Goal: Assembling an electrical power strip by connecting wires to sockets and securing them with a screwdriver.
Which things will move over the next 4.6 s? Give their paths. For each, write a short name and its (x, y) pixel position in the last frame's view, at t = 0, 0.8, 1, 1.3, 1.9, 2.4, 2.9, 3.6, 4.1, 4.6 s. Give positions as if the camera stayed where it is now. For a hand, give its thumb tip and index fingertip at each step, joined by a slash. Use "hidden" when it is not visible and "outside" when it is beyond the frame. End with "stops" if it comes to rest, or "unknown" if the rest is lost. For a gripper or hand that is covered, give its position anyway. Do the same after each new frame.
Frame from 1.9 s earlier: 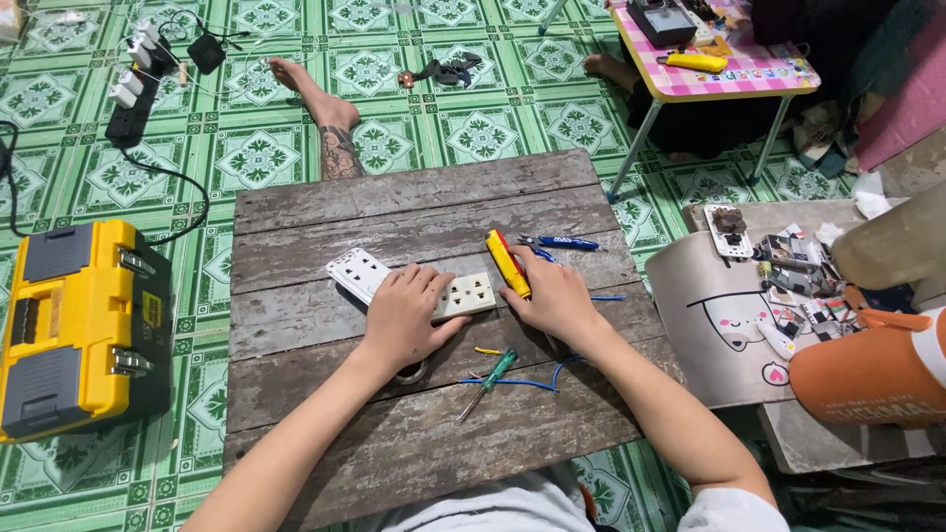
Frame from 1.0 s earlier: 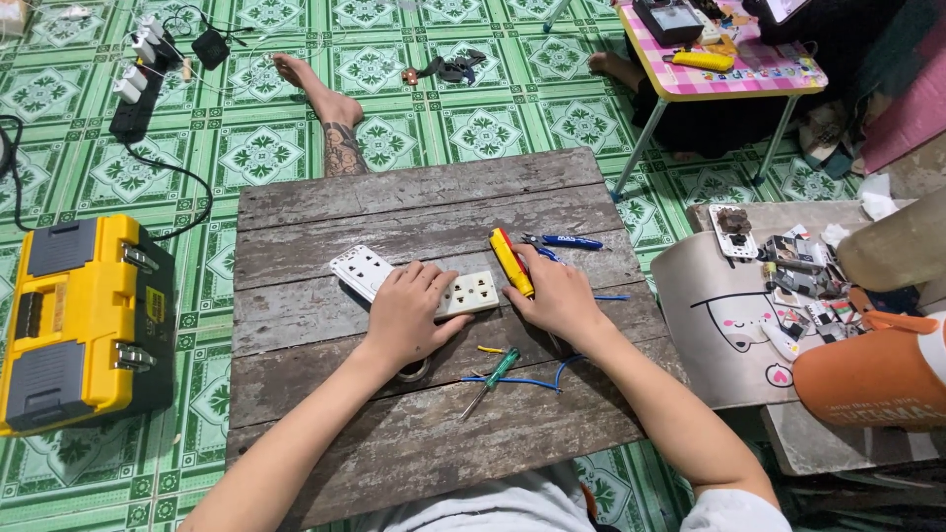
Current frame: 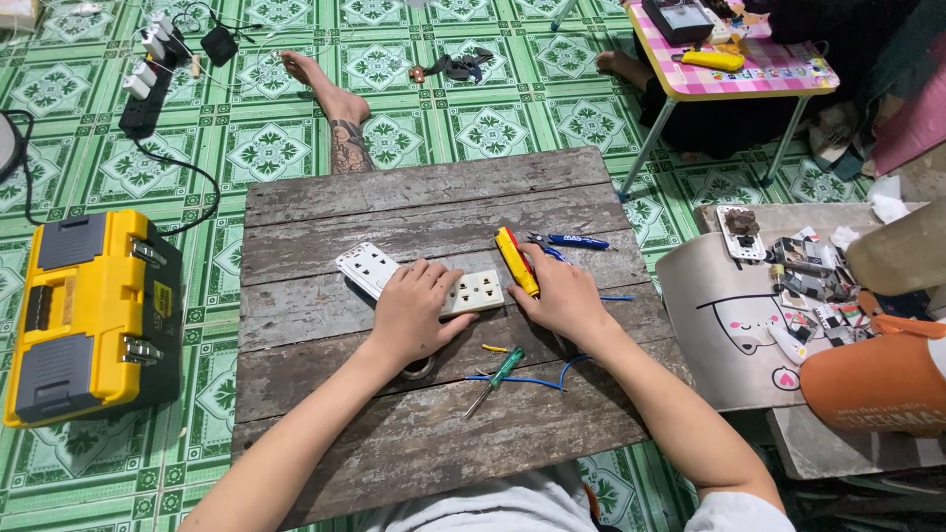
yellow and red screwdriver: (522, 269) (521, 268) (522, 265) (546, 223) (522, 252) (507, 258) (510, 257) (494, 266) (496, 259) (502, 246)
left hand: (471, 315)/(460, 274) (470, 314)/(458, 273) (472, 315)/(457, 269) (474, 318)/(455, 275) (472, 319)/(471, 290) (474, 319)/(475, 293) (481, 322)/(476, 300) (474, 324)/(468, 300) (469, 323)/(465, 299) (471, 322)/(460, 292)
right hand: (518, 290)/(523, 248) (518, 289)/(520, 248) (522, 284)/(522, 244) (532, 250)/(554, 208) (497, 277)/(523, 224) (479, 296)/(481, 282) (488, 293)/(483, 283) (477, 294)/(474, 286) (472, 292)/(470, 278) (474, 293)/(461, 275)

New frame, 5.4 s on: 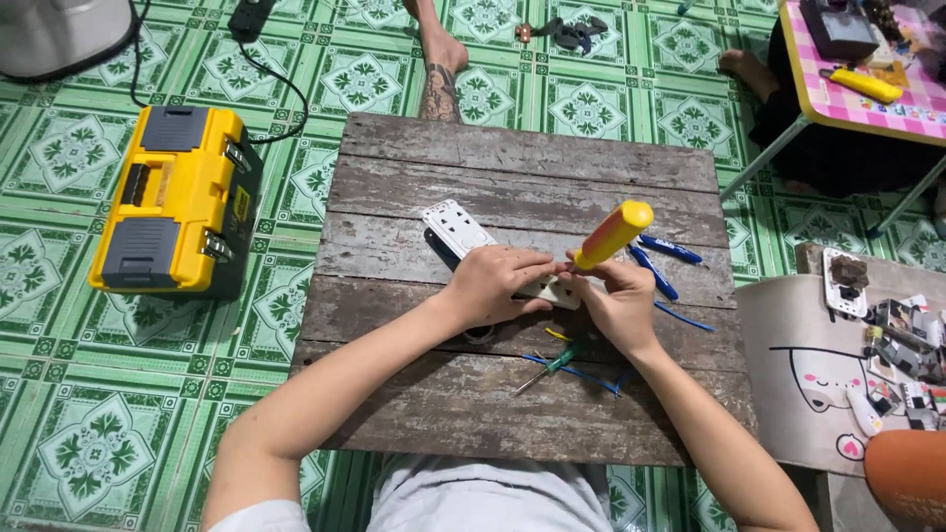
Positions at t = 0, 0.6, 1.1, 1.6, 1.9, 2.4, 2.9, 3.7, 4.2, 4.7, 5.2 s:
yellow and red screwdriver: (603, 244) (625, 218) (627, 225) (608, 216) (610, 226) (600, 246) (615, 228) (628, 230) (622, 224) (620, 227) (613, 235)
right hand: (564, 276)/(569, 257) (565, 273)/(568, 240) (564, 272)/(572, 233) (554, 272)/(563, 237) (562, 272)/(565, 256) (564, 270)/(566, 257) (562, 270)/(566, 255) (568, 269)/(572, 240) (566, 269)/(570, 239) stops

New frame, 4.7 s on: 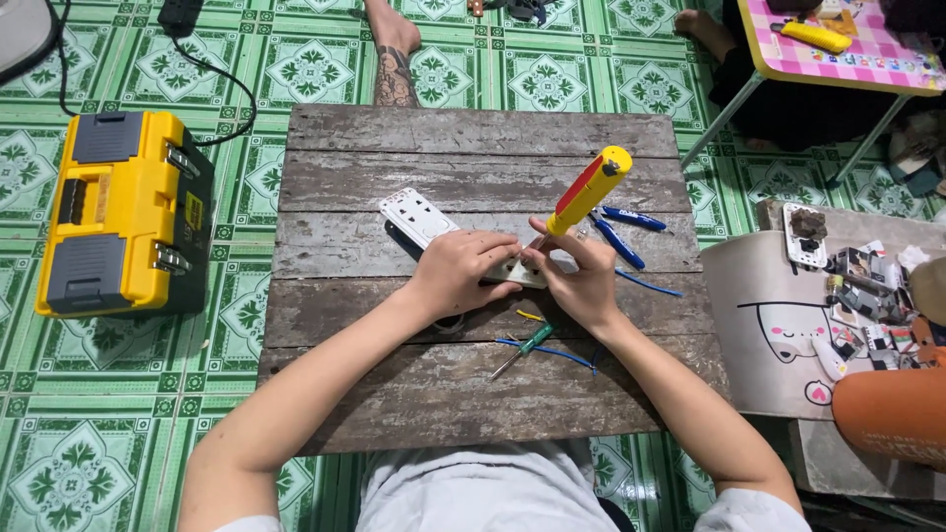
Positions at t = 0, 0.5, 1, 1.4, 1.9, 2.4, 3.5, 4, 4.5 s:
yellow and red screwdriver: (579, 201) (573, 210) (555, 201) (584, 211) (630, 189) (658, 181) (681, 174) (668, 171) (661, 173)
left hand: (515, 279)/(515, 249) (515, 279)/(517, 248) (522, 277)/(521, 246) (524, 278)/(521, 244) (526, 274)/(523, 256) (523, 261)/(521, 261) (525, 215)/(529, 212) (527, 213)/(530, 215) (523, 208)/(528, 213)
right hand: (528, 247)/(528, 217) (528, 251)/(526, 224) (526, 250)/(525, 235) (533, 249)/(530, 214) (557, 240)/(562, 201) (569, 231)/(580, 193) (589, 224)/(603, 186) (583, 224)/(598, 186) (579, 227)/(593, 191)

